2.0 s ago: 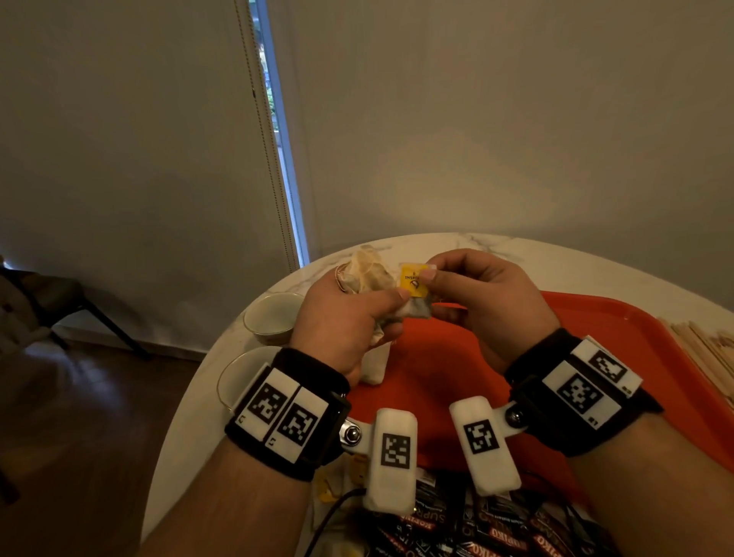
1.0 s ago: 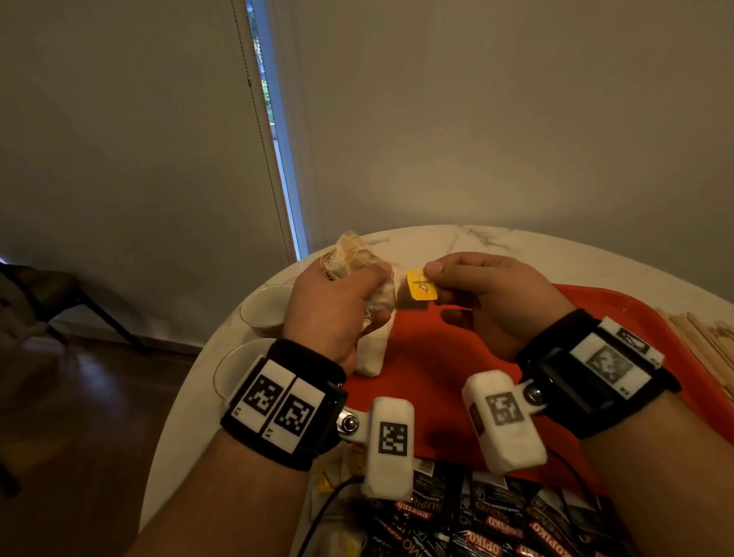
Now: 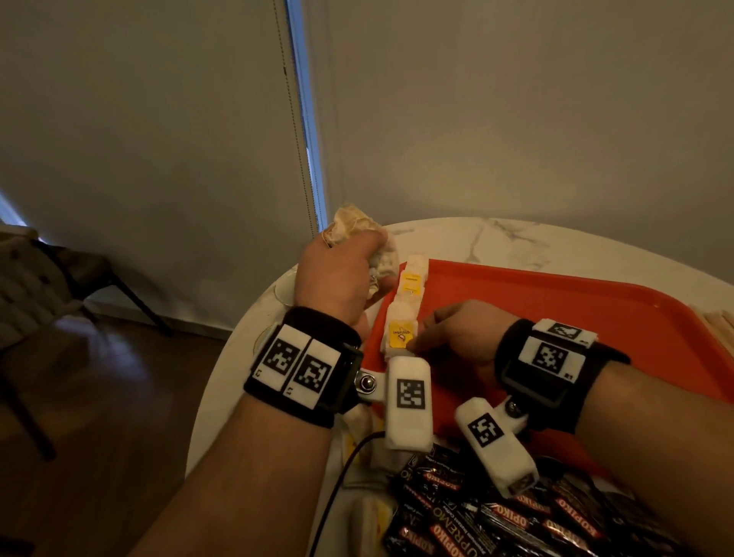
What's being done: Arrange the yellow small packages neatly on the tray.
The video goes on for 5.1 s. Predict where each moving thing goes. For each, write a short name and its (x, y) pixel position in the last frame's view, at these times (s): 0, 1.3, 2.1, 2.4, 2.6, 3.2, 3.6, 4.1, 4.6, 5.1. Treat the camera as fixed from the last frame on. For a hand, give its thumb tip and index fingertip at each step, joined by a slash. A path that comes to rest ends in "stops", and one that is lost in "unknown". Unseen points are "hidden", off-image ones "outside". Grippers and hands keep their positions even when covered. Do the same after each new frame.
bunch of white tea bags: (361, 235) (332, 262) (316, 259) (318, 266) (319, 268) (341, 287) (369, 312) (347, 286) (365, 273) (352, 258)
yellow-tagged tea bag: (399, 336) (384, 352) stops
yellow-tagged tea bag: hidden (368, 301) (397, 330) (400, 317) stops
yellow-tagged tea bag: hidden hidden hidden hidden hidden hidden (382, 275) (412, 275) (420, 277) (411, 243)
left hand: (381, 234)/(376, 232) (363, 260)/(358, 265) (333, 235)/(335, 247) (333, 239)/(336, 248) (334, 239)/(339, 250) (345, 269)/(359, 272) (390, 294)/(399, 296) (368, 247)/(365, 258) (404, 279)/(401, 266) (378, 243)/(373, 234)
right hand: (412, 352)/(417, 345) (378, 298)/(379, 297) (414, 347)/(421, 339) (401, 376)/(406, 367) (416, 369)/(409, 369) (409, 333)/(405, 340) (391, 268)/(396, 269) (428, 263)/(424, 256) (430, 263)/(426, 255) (417, 253)/(424, 235)

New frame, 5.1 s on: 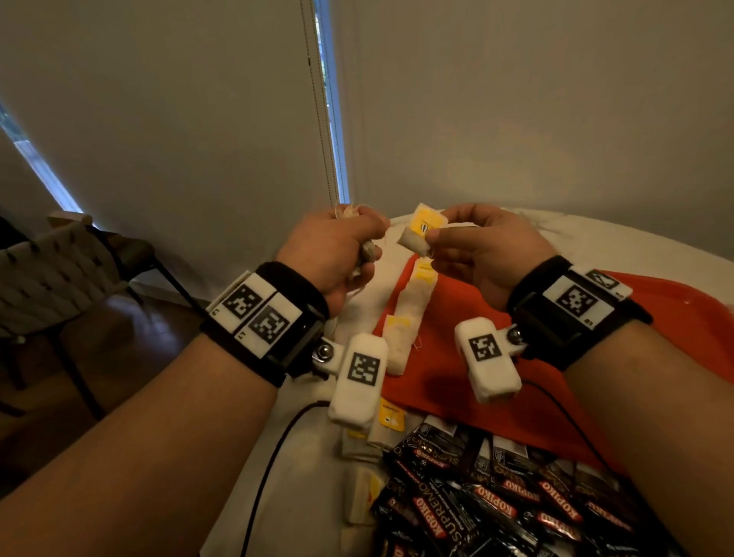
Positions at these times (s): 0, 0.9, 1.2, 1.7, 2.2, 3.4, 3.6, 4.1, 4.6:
bunch of white tea bags: (361, 241) (377, 208) (380, 219) (388, 229) (397, 239) (374, 237) (372, 237) (379, 235) (407, 235)
yellow-tagged tea bag: (422, 229) (437, 249) (434, 249) (431, 244) stops
yellow-tagged tea bag: hidden hidden hidden hidden (407, 215) (440, 243) (430, 249) (430, 257) hidden
left hand: (387, 227)/(382, 219) (392, 174)/(381, 173) (397, 187)/(384, 183) (391, 205)/(391, 206) (388, 186)/(409, 202) (377, 190)/(375, 203) (373, 192)/(374, 203) (372, 200)/(385, 207) (406, 237)/(424, 215)
right hand: (427, 238)/(436, 221) (439, 251)/(446, 244) (441, 248)/(442, 241) (448, 224)/(446, 222) (415, 222)/(421, 218) (450, 254)/(451, 249) (439, 260)/(441, 256) (444, 261)/(441, 265) (439, 203)/(438, 209)

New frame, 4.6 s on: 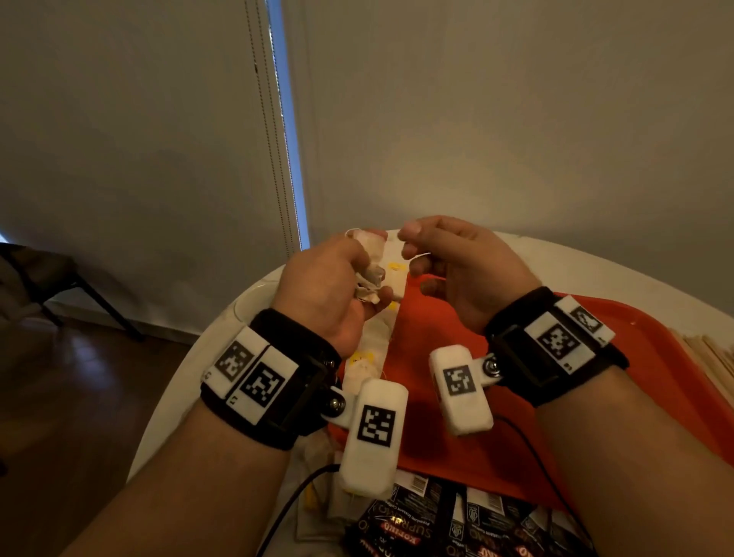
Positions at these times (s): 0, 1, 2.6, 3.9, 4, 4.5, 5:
bunch of white tea bags: (368, 264) (376, 277) (353, 275) hidden hidden hidden hidden
yellow-tagged tea bag: hidden (382, 242) (388, 290) stops
yellow-tagged tea bag: hidden hidden hidden (370, 232) (369, 231) (386, 244) (380, 260)
left hand: (367, 266)/(386, 242) (393, 260)/(389, 244) (341, 278)/(340, 237) (364, 218)/(371, 217) (362, 217)/(368, 214) (363, 221)/(371, 220) (349, 232)/(353, 232)
right hand: (404, 232)/(402, 237) (400, 233)/(386, 240) (404, 285)/(402, 291) (403, 253)/(390, 240) (408, 233)/(399, 217) (402, 219)/(398, 222) (388, 268)/(399, 252)

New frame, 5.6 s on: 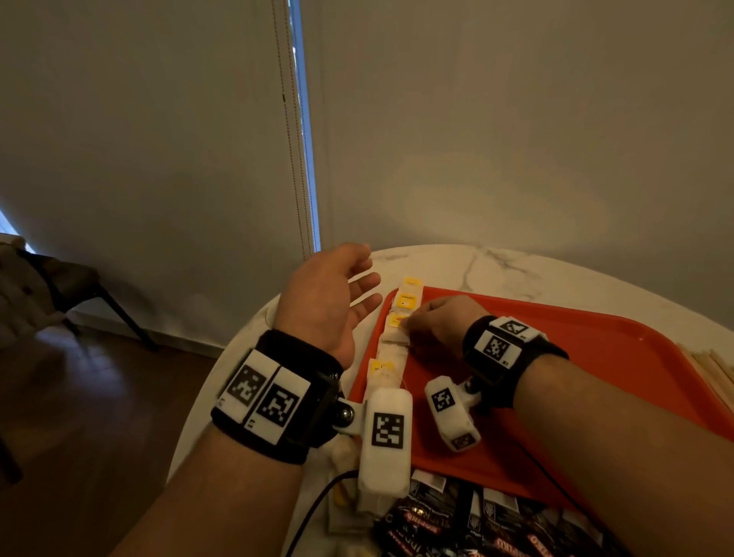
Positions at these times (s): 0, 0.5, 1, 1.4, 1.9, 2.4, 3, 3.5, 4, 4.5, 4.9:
bunch of yellow-tagged tea bags: (350, 505) (350, 505) (350, 505) (377, 507) (330, 490) (338, 404) (396, 263) (376, 240) (380, 277) (392, 289) (356, 269)
yellow-tagged tea bag: hidden hidden hidden hidden hidden hidden (394, 342) (447, 302) (444, 292) (444, 298) (423, 309)
left hand: (364, 251)/(368, 253) (315, 402)/(319, 410) outside/(330, 493) outside/(378, 490) (306, 541)/(321, 528) (320, 422)/(332, 416) (387, 275)/(391, 263) (381, 255)/(383, 236) (389, 283)/(397, 273) (433, 288)/(422, 276) (383, 280)/(369, 264)
right hand: (396, 322)/(406, 325) (365, 463)/(351, 423) outside/(375, 489) outside/(402, 500) outside/(313, 461) (369, 478)/(351, 445) (399, 360)/(398, 325) (474, 305)/(456, 283) (445, 299)/(439, 276) (439, 301)/(440, 297) (432, 319)/(432, 312)

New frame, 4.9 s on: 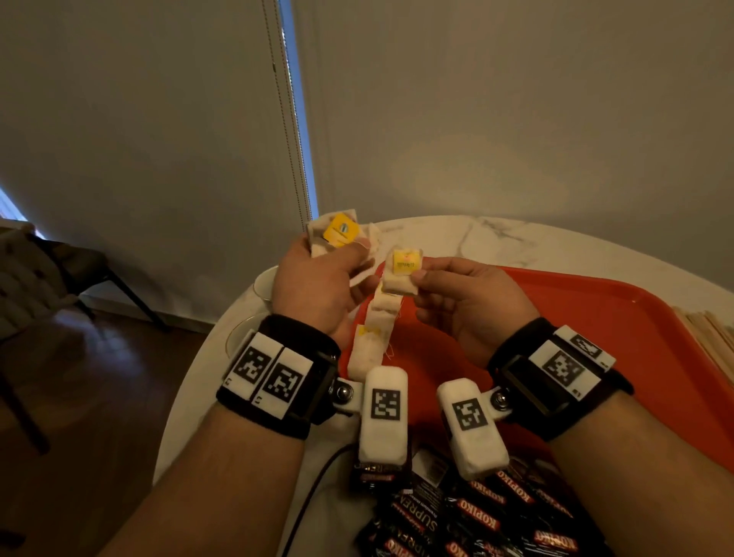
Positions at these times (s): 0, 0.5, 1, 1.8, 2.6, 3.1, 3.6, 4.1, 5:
bunch of yellow-tagged tea bags: (342, 235) (327, 225) (341, 232) (368, 253) (357, 238) (356, 243) (322, 224) (356, 241) (359, 245)
yellow-tagged tea bag: (403, 270) (367, 352) (363, 355) stops
yellow-tagged tea bag: hidden hidden hidden (416, 252) (408, 266) (391, 276) (373, 319) (372, 328) (372, 328)
left hand: (363, 242)/(350, 227) (346, 233)/(334, 216) (359, 241)/(347, 227) (381, 260)/(382, 252) (372, 248)/(369, 231) (383, 252)/(372, 230) (344, 233)/(330, 217) (369, 256)/(376, 244) (381, 266)/(383, 253)
right hand: (413, 280)/(413, 273) (383, 360)/(383, 358) (382, 360)/(375, 360) (413, 260)/(419, 258) (418, 254)/(420, 255) (393, 287)/(403, 262) (369, 323)/(381, 321) (399, 242)/(391, 258) (394, 255)/(386, 259)

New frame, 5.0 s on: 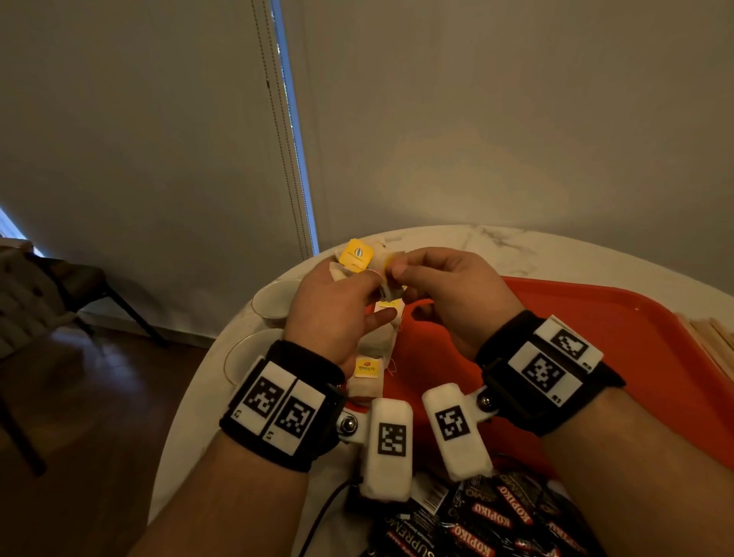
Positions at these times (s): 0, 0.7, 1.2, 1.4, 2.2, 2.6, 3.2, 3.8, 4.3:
bunch of yellow-tagged tea bags: (359, 260) (326, 250) (329, 247) (332, 250) (366, 275) (371, 291) hidden hidden (340, 283)
yellow-tagged tea bag: (391, 271) (402, 282) (379, 319) stops
yellow-tagged tea bag: hidden hidden hidden hidden (413, 269) (407, 289) (384, 281) (370, 341) (366, 341)
left hand: (381, 280)/(384, 267) (344, 252)/(345, 248) (343, 255)/(341, 248) (349, 261)/(348, 253) (394, 283)/(389, 273) (393, 285)/(393, 272) (368, 275)/(366, 266) (345, 262)/(340, 256) (335, 270)/(349, 262)
right hand: (395, 269)/(387, 273) (409, 295)/(423, 282) (388, 324)/(390, 320) (382, 323)/(386, 323) (432, 256)/(431, 265) (414, 264)/(396, 268) (397, 296)/(407, 272) (388, 342)/(383, 340) (373, 334)/(371, 340)

